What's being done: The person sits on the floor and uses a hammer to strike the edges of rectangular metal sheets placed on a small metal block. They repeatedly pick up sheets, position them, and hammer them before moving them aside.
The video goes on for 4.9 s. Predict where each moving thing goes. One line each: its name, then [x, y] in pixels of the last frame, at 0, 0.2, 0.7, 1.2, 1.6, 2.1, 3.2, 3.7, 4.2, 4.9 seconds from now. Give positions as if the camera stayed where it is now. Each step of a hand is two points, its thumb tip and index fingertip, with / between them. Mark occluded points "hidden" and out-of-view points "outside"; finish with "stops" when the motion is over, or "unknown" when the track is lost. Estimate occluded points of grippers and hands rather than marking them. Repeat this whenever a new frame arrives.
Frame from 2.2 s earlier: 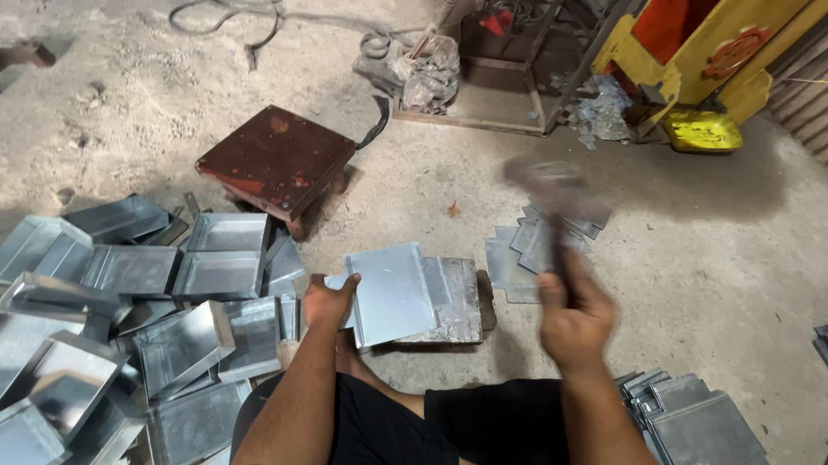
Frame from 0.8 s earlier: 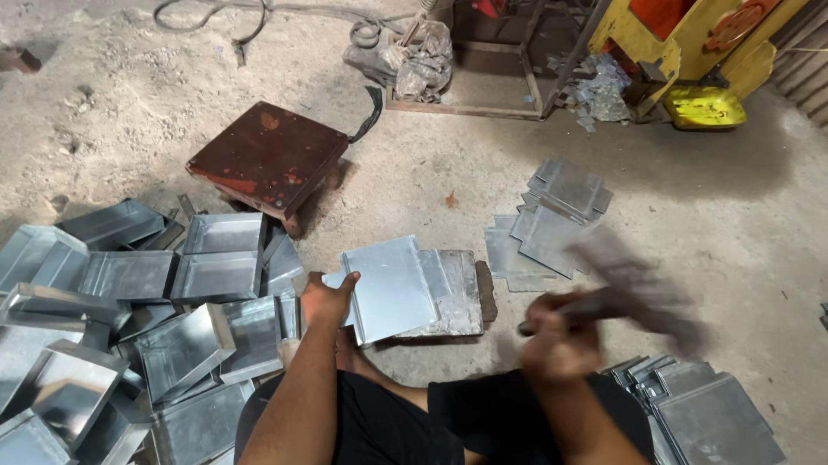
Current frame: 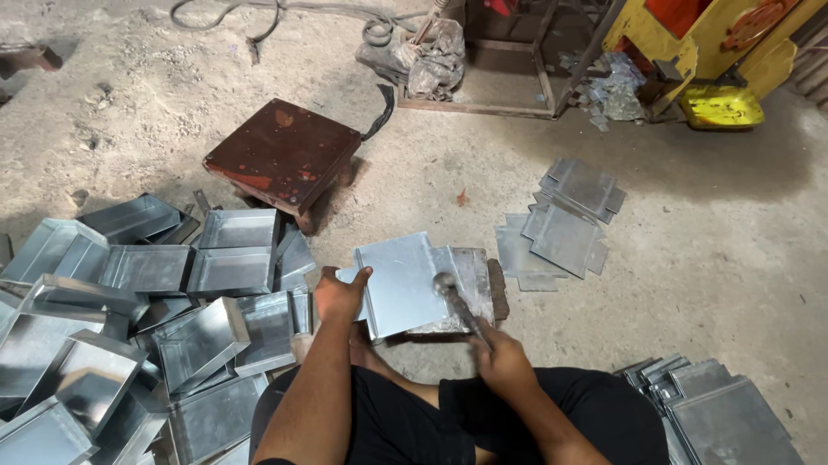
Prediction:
ball-peen hammer: [462, 310] [508, 250] [477, 297] [479, 309] [545, 282] [532, 276] [480, 319] stops
notched metal sheet: [400, 284] [400, 284] [400, 279] [398, 283] [393, 282] [392, 277] [393, 273] [370, 241] [335, 239] [346, 223]
left hand: [372, 270]/[332, 271] [369, 270]/[333, 272] [367, 269]/[326, 261] [366, 275]/[327, 265] [363, 273]/[323, 261] [359, 269]/[321, 259] [344, 266]/[322, 246] [319, 251]/[319, 242] [320, 253]/[331, 245] [319, 247]/[328, 237]
right hand: [478, 324]/[486, 302] [512, 300]/[523, 272] [486, 331]/[487, 317] [482, 337]/[489, 313] [532, 318]/[545, 294] [519, 310]/[535, 282] [482, 337]/[474, 326] [477, 344]/[487, 323] [486, 329]/[509, 307] [505, 319]/[504, 306]

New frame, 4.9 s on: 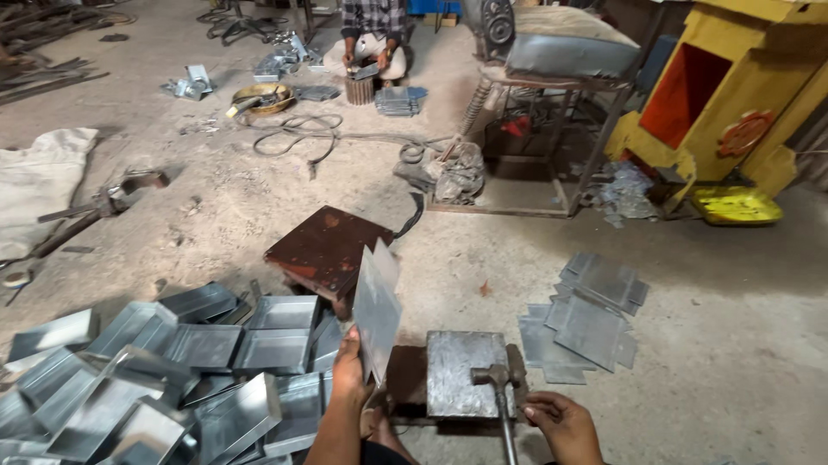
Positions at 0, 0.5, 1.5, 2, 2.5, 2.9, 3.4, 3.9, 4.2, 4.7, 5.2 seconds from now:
ball-peen hammer: [503, 409] [503, 409] [520, 406] [559, 396] [532, 379] [511, 386] [512, 381] [697, 332] [498, 358] [610, 341] [613, 282]
notched metal sheet: [378, 310] [409, 339] [448, 367] [443, 376] [443, 385] [442, 382] [443, 380] [442, 394] stops
left hand: [352, 331]/[361, 322] [365, 336]/[345, 317] [510, 359]/[499, 332] [509, 367]/[496, 336] [407, 365]/[370, 352] [415, 365]/[382, 351] [420, 362]/[385, 350] [422, 371]/[378, 363] stops
right hand: [531, 412]/[529, 397] [533, 387]/[566, 347] [517, 422]/[539, 372] [545, 391]/[553, 374] [534, 408]/[539, 365] [517, 416]/[521, 372] [512, 405]/[522, 378] [621, 349]/[636, 322] [506, 363]/[515, 340] [568, 350]/[579, 331] [587, 324]/[598, 296]

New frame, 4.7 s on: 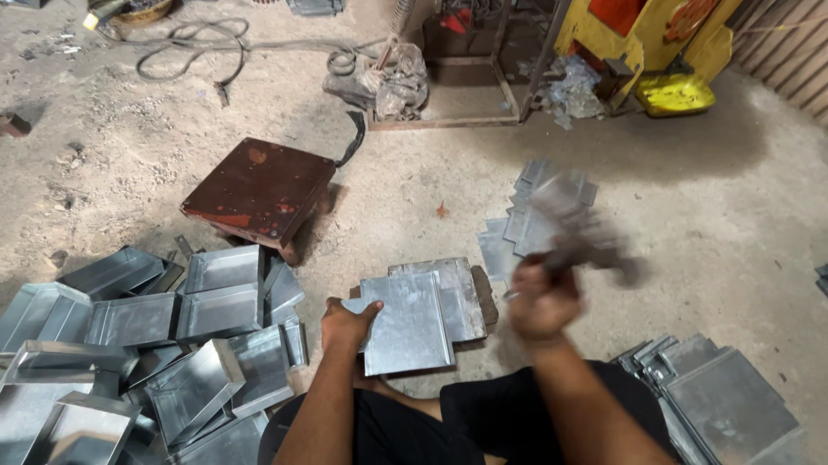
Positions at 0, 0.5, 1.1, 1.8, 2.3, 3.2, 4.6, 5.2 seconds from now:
ball-peen hammer: [567, 254] [571, 194] [509, 200] [537, 181] [487, 236] [620, 230] [573, 276] [631, 239]
right hand: [526, 268]/[535, 247] [545, 240]/[555, 209] [510, 249]/[515, 226] [529, 242]/[532, 217] [497, 269]/[503, 242] [563, 268]/[572, 241] [530, 289]/[524, 281] [561, 276]/[563, 257]

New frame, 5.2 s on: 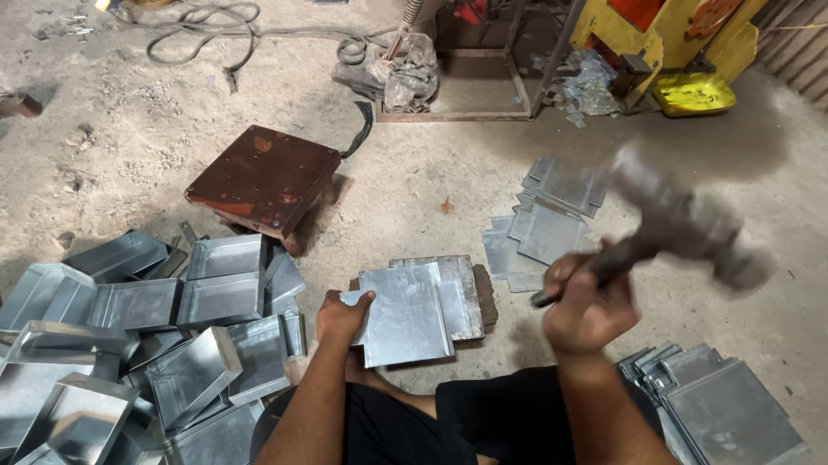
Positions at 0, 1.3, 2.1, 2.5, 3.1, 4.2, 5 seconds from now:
ball-peen hammer: [640, 245] [664, 233] [511, 291] [628, 195] [583, 195] [446, 309] [458, 301]
left hand: [373, 295]/[335, 294] [368, 291]/[335, 292] [366, 292]/[336, 293] [364, 289]/[336, 291] [362, 289]/[335, 292] [425, 282]/[393, 237] [372, 302]/[334, 304]
right hand: [566, 281]/[569, 261] [577, 274]/[575, 255] [503, 323]/[511, 302] [585, 262]/[592, 232] [557, 260]/[563, 235] [464, 336]/[467, 309] [463, 322]/[462, 316]

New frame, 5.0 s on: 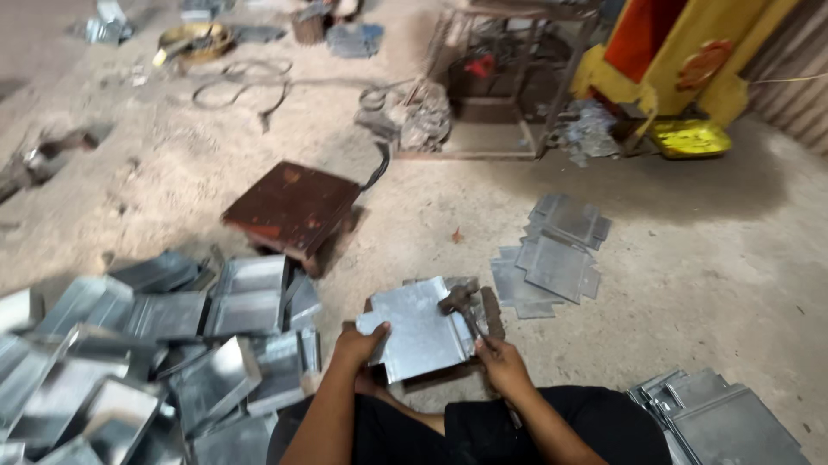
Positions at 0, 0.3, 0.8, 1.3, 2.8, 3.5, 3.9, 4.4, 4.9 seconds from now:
ball-peen hammer: [471, 324] [549, 268] [466, 307] [510, 316] [483, 274] [513, 250] [486, 327] [675, 293] [623, 216]
notched metal sheet: [419, 328] [409, 325] [406, 323] [405, 319] [402, 318] [399, 319] stops
left hand: [389, 322]/[353, 324] [383, 317]/[348, 314] [382, 313]/[342, 313] [381, 313]/[342, 312] [376, 311]/[340, 311] [372, 310]/[337, 311] [372, 308]/[338, 310] [370, 308]/[336, 312] [365, 309]/[335, 310]
right hand: [475, 344]/[474, 340] [538, 310]/[539, 292] [473, 333]/[480, 317] [494, 334]/[500, 316] [496, 320]/[504, 299] [513, 301]/[520, 279] [492, 344]/[503, 324] [570, 318]/[581, 292] [575, 286]/[582, 259]

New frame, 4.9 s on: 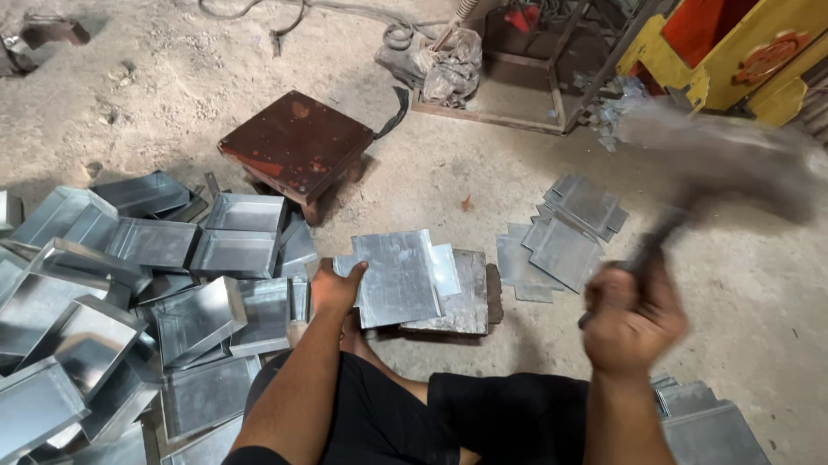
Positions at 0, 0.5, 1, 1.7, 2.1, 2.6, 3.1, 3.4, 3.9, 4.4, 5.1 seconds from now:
ball-peen hammer: [679, 213] [504, 249] [479, 288] [456, 298] [657, 311] [647, 229] [513, 247] [658, 330] [730, 249] [520, 243] [589, 249]
left hand: [366, 267]/[334, 264] [364, 264]/[328, 261] [365, 262]/[328, 260] [360, 259]/[328, 257] [361, 261]/[327, 261] [357, 260]/[326, 261] [353, 259]/[323, 261] stops
right hand: [606, 283]/[619, 254] [505, 303]/[516, 278] [483, 298]/[488, 293] [460, 317]/[465, 295] [569, 315]/[583, 289] [583, 280]/[598, 252] [509, 289]/[518, 267] [573, 319]/[596, 292] [635, 287]/[641, 262] [517, 284]/[526, 262] [549, 301]/[561, 272]

